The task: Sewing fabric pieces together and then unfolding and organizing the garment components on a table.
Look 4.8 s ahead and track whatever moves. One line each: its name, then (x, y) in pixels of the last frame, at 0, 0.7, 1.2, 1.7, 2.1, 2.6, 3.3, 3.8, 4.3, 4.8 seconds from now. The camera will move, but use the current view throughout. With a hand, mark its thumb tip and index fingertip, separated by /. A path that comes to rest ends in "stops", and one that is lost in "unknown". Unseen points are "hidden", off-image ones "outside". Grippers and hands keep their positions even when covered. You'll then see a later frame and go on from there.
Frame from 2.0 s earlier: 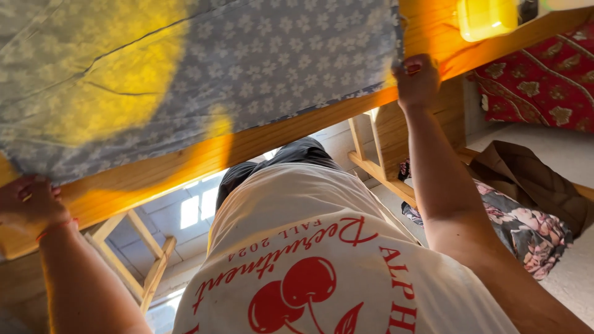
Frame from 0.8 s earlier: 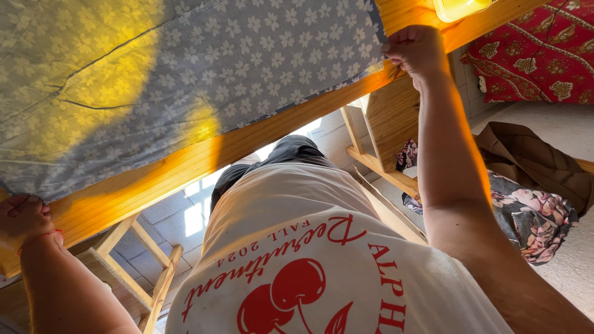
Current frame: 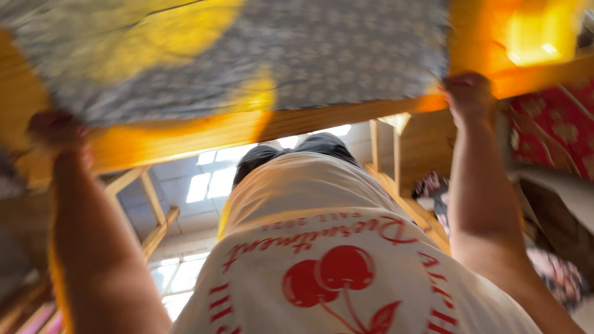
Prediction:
grey-blue floral pants: (237, 42) (224, 7) outside outside outside outside (227, 18) outside outside (134, 9)
left hand: (82, 120)/(72, 108) (47, 117)/(49, 113) (73, 112)/(64, 115) (63, 125)/(63, 119) (76, 124)/(64, 120) (75, 125)/(60, 120) (225, 95)/(198, 44) (93, 96)/(44, 99) (113, 154)/(102, 155) outside
right hand: (439, 83)/(445, 81) (443, 75)/(449, 75) (443, 84)/(444, 79) (439, 80)/(446, 79) (440, 79)/(446, 79) (441, 78)/(447, 79) (281, 98)/(286, 49) (371, 60)/(398, 14) (379, 76)/(397, 38) outside

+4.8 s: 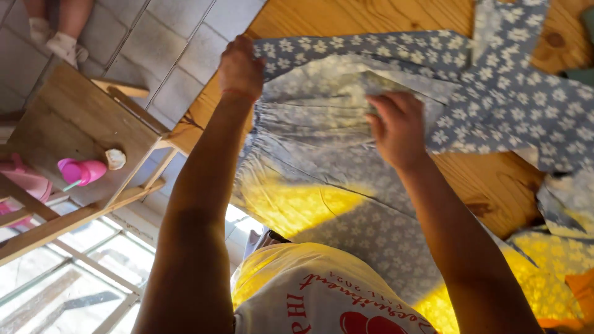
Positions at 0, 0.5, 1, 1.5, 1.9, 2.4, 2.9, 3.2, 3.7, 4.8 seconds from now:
grey-blue floral pants: (371, 153) (360, 142) (340, 134) (344, 133) (373, 130) (388, 138) (393, 133) (391, 130) (388, 125) (381, 121)
left hand: (258, 62)/(251, 51) (265, 55)/(262, 47) (265, 48)/(260, 40) (268, 46)/(265, 41) (238, 46)/(242, 49) (239, 50)/(239, 55) (238, 49)/(237, 53) (238, 49)/(238, 54) (235, 51)/(235, 56) (239, 45)/(239, 47)
right hand: (367, 115)/(368, 102) (272, 84)/(266, 84) (263, 38)/(265, 36) (270, 31)/(266, 18) (375, 45)/(358, 31) outside (478, 99)/(478, 91) (537, 55)/(530, 41) (542, 94)/(540, 111) (382, 33)/(375, 16)

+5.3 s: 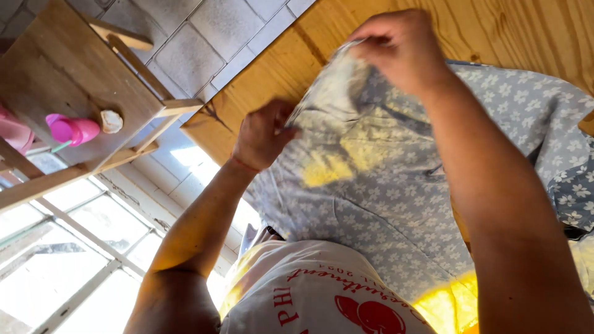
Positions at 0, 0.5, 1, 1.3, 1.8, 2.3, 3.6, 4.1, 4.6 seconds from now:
grey-blue floral pants: (399, 176) (399, 207) (421, 261) outside outside outside (430, 215) (559, 272) outside
small rounded floral fabric piece: hidden hidden hidden hidden hidden hidden hidden (425, 212) (410, 160)
left hand: (298, 133)/(290, 111) (275, 174)/(274, 173) (326, 135)/(323, 130) unknown

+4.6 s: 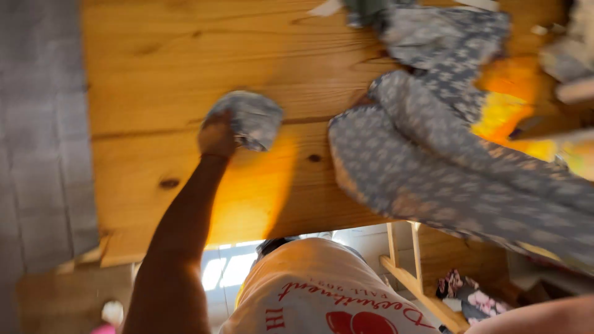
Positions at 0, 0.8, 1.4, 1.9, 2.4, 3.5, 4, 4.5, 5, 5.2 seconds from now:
grey-blue floral pants: (455, 172) (454, 181) (464, 179) (313, 90) (269, 114) (286, 112) (294, 106) (298, 99) (301, 141) (300, 143)
small rounded floral fabric piece: (249, 119) (471, 25) (471, 25) hidden hidden hidden hidden hidden hidden hidden
left hand: (234, 127)/(228, 107) (477, 160)/(491, 142) (464, 174)/(478, 172) (224, 123)/(225, 109) (173, 178)/(177, 177) (213, 188)/(209, 180) (161, 176)/(164, 182) (110, 159)/(114, 155) (168, 189)/(180, 184) (168, 188)/(180, 188)
right hand: (542, 249)/(559, 243) (573, 144)/(560, 145) outside (543, 10)/outside (375, 170)/(375, 155) (401, 125)/(389, 117) (463, 116)/(453, 115) (510, 135)/(506, 126) (453, 186)/(440, 168) (437, 192)/(430, 180)

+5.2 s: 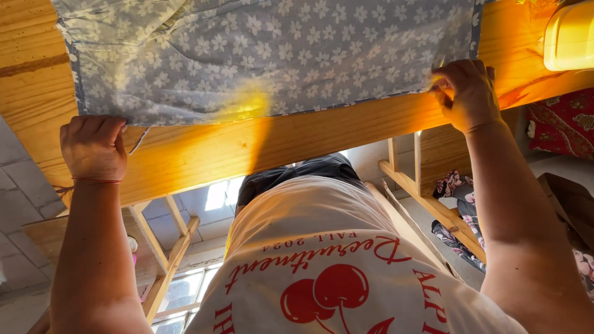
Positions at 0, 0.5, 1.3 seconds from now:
left hand: (109, 130)/(123, 128) (108, 123)/(115, 125) (101, 155)/(108, 146)
right hand: (442, 92)/(434, 76) (443, 91)/(436, 80) (460, 85)/(453, 90)

